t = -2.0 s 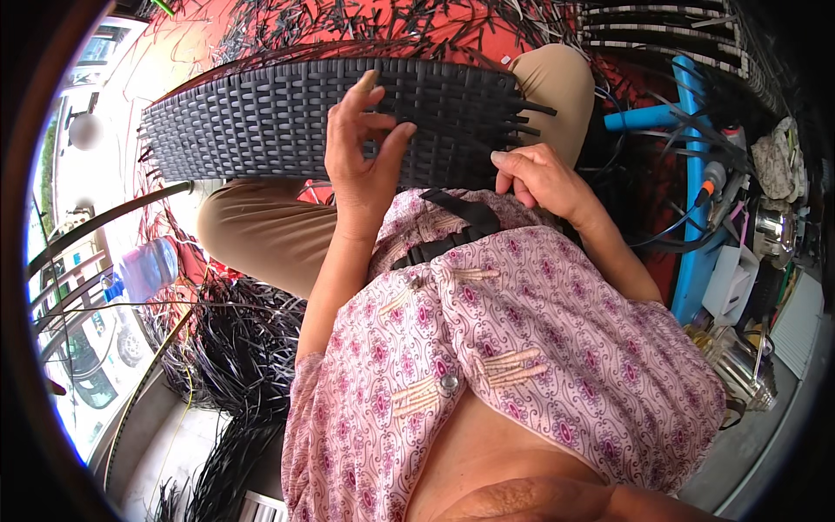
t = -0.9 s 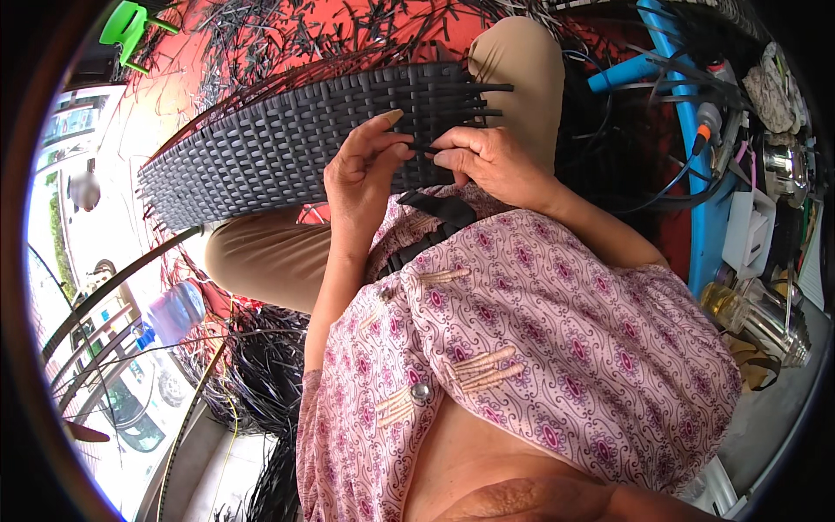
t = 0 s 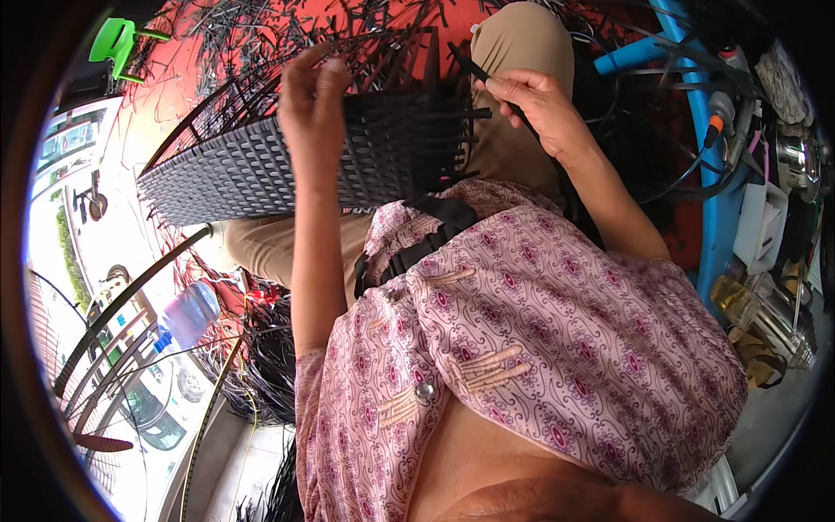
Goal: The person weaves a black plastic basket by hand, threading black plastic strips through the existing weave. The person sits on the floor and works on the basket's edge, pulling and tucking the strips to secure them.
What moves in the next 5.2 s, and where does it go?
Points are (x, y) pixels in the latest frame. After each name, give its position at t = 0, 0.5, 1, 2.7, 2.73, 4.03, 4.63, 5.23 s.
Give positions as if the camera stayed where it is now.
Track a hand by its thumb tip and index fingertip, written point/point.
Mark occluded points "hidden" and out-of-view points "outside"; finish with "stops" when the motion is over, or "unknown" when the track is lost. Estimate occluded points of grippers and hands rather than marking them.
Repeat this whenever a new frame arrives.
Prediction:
black woven plastic basket: (333, 144) (333, 144) (333, 144) (332, 128) (332, 129) (318, 127) (313, 128) (309, 131)
long black plastic strip: (483, 78) (488, 73) (446, 54) (449, 62) (446, 63) (439, 67) stops
left hand: (329, 61)/(333, 51) (545, 389)/(577, 359) (401, 41)/(416, 32) (383, 71)/(384, 68) (381, 69)/(384, 65) (346, 74)/(360, 69) (324, 66)/(340, 53) (314, 73)/(330, 58)
right hand: (487, 81)/(477, 86) (485, 71)/(478, 67) (463, 60)/(461, 56) (469, 54)/(471, 60) (465, 54)/(467, 60) (455, 57)/(466, 70) (446, 65)/(459, 75) (452, 69)/(460, 79)

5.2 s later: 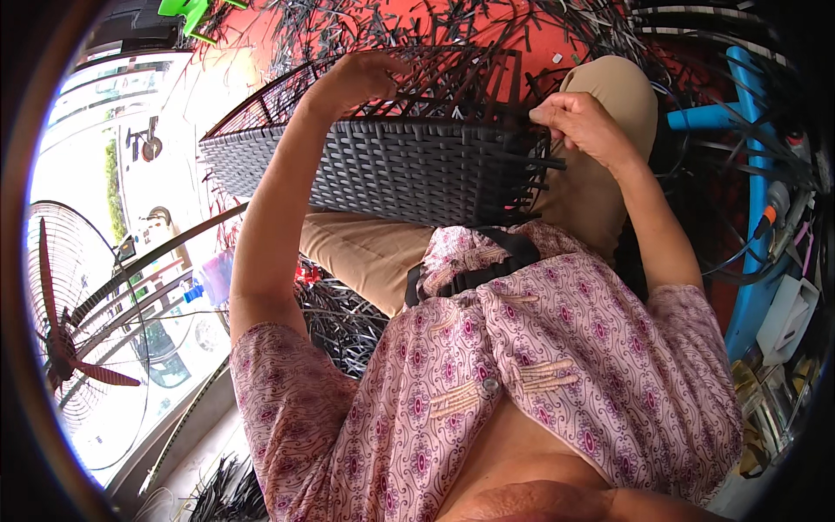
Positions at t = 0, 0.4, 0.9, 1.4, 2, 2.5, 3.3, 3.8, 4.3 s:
left hand: (393, 91)/(410, 78) (393, 95)/(407, 89) (377, 94)/(394, 81) (366, 96)/(380, 85) (378, 99)/(389, 92) (372, 109)/(391, 95) (366, 103)/(375, 95) (365, 101)/(382, 91) (344, 100)/(362, 83)
right hand: (532, 115)/(537, 125) (537, 106)/(542, 114) (522, 111)/(527, 118) (534, 115)/(540, 126) (515, 111)/(542, 125) (513, 111)/(539, 127) (540, 108)/(545, 125) (540, 101)/(546, 118) (526, 108)/(535, 123)

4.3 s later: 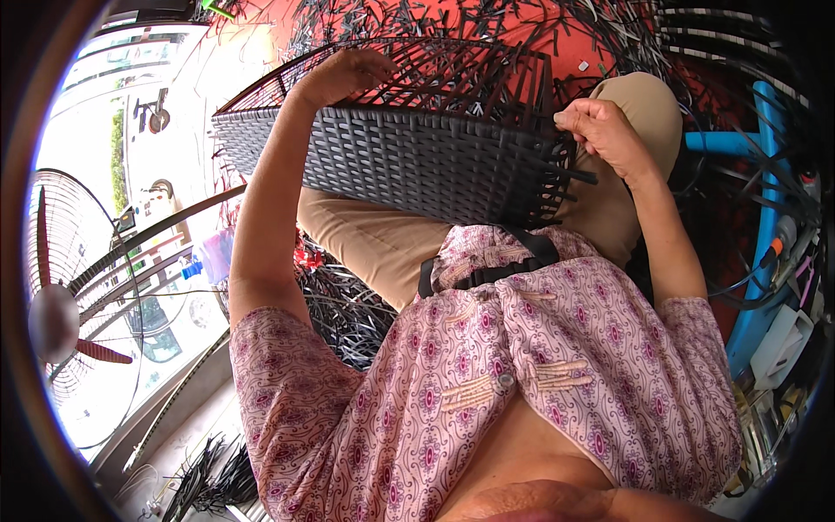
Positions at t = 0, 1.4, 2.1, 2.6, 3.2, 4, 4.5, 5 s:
black woven plastic basket: (401, 138) (393, 145) (377, 140) (430, 145) (420, 141) (420, 139) (425, 134) (417, 129)
long black plastic strip: (543, 120) (591, 166) (349, 78) (478, 110) (606, 160) (531, 111) (496, 53) (491, 48)
left hand: (373, 86)/(393, 71) (375, 84)/(397, 78) (295, 57)/(302, 47) (308, 75)/(318, 63) (307, 79)/(314, 59) (292, 78)/(298, 55) (263, 83)/(260, 63) (260, 101)/(254, 83)
right hand: (557, 115)/(563, 130) (581, 129)/(585, 134) (323, 63)/(332, 74) (583, 68)/(590, 81) (644, 117)/(650, 137) (599, 137)/(595, 144) (596, 148)/(594, 156) (595, 152)/(592, 159)

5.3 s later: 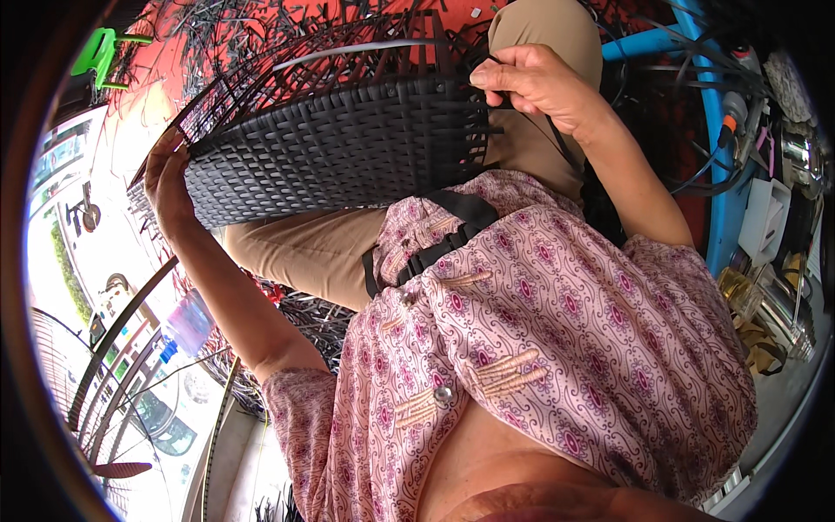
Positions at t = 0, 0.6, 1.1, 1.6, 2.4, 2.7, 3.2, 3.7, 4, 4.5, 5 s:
black woven plastic basket: (320, 125) (330, 123) (341, 136) (344, 133) (331, 146) (319, 140) (318, 148) (312, 150) (310, 154) (294, 148) (298, 145)
long black plastic strip: (359, 47) (384, 39) (436, 38) (437, 33) (439, 64) (408, 30) (391, 50) (388, 49) (378, 68) (325, 25) (328, 56)
left hand: (179, 149)/(171, 132) (303, 77)/(310, 59) (404, 94)/(423, 60) (402, 80)/(417, 58) (373, 72)/(389, 53) (344, 75)/(358, 60) (369, 68)/(381, 62) (364, 82)/(379, 61) (364, 92)/(380, 70) (301, 56)/(313, 39) (315, 48)/(331, 39)
right hand: (475, 77)/(475, 83) (467, 69)/(474, 74) (454, 73)/(463, 77) (439, 63)/(443, 66) (453, 97)/(469, 100) (421, 60)/(437, 64) (396, 78)/(407, 69) (402, 89)/(408, 74) (403, 100)/(407, 83) (357, 56)/(379, 56) (357, 94)/(366, 75)

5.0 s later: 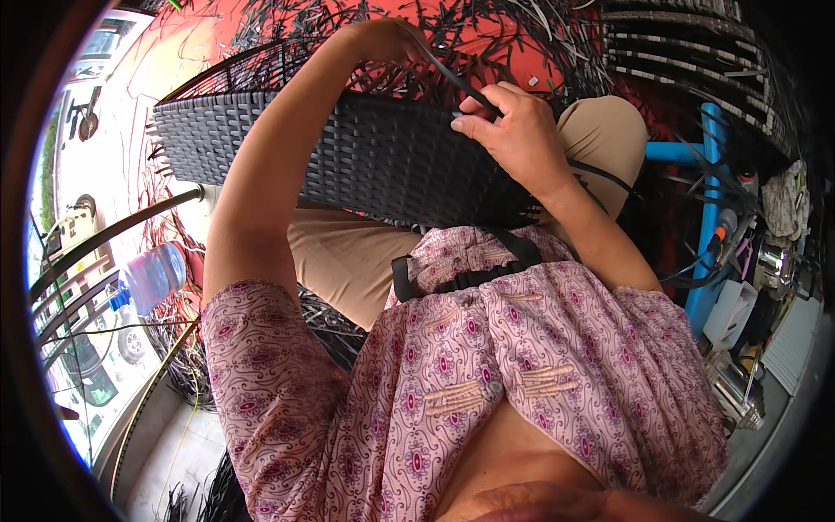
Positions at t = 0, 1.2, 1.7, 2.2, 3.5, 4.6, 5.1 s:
black woven plastic basket: (365, 141) (365, 143) (374, 146) (361, 148) (362, 152) (349, 152) (349, 152)
long black plastic strip: (450, 76) (434, 72) (444, 78) (429, 67) (387, 84) (339, 108) (400, 45)
left hand: (408, 58)/(424, 57) (404, 61)/(411, 55) (413, 77)/(423, 68) (400, 77)/(408, 65) (359, 104)/(341, 107) (241, 103)/(235, 72) (304, 60)/(304, 38)
right hand: (461, 121)/(474, 108) (459, 121)/(477, 120) (458, 122)/(472, 118) (454, 131)/(474, 111) (473, 116)/(476, 104) (367, 19)/(340, 52) (422, 55)/(417, 64)

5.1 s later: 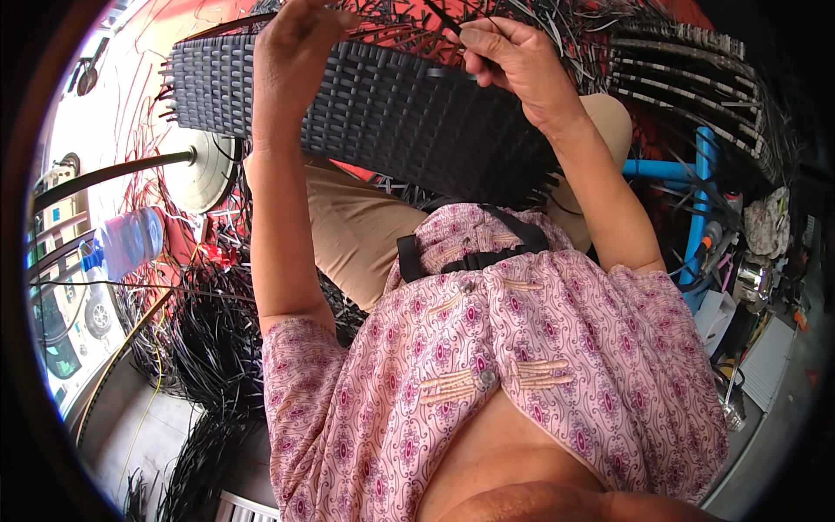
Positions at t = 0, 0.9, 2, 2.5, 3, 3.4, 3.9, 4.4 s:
black woven plastic basket: (365, 107) (372, 110) (365, 108) (357, 111) (353, 113) stops
long black plastic strip: (444, 18) (472, 33) (461, 27) (438, 26) (439, 25) (425, 25) stops
left hand: (347, 14)/outside (405, 45)/(420, 41) (386, 50)/(401, 45) (372, 38)/(383, 36) (347, 42)/(362, 38) (337, 45)/(356, 45) (343, 43)/(359, 45) (351, 45)/(366, 42)
right hand: (464, 31)/(453, 40) (445, 49)/(442, 50) (432, 50)/(436, 51) (417, 56)/(416, 50) (413, 52)/(416, 53) (413, 53)/(418, 62) (412, 58)/(414, 58) (410, 61)/(412, 62)

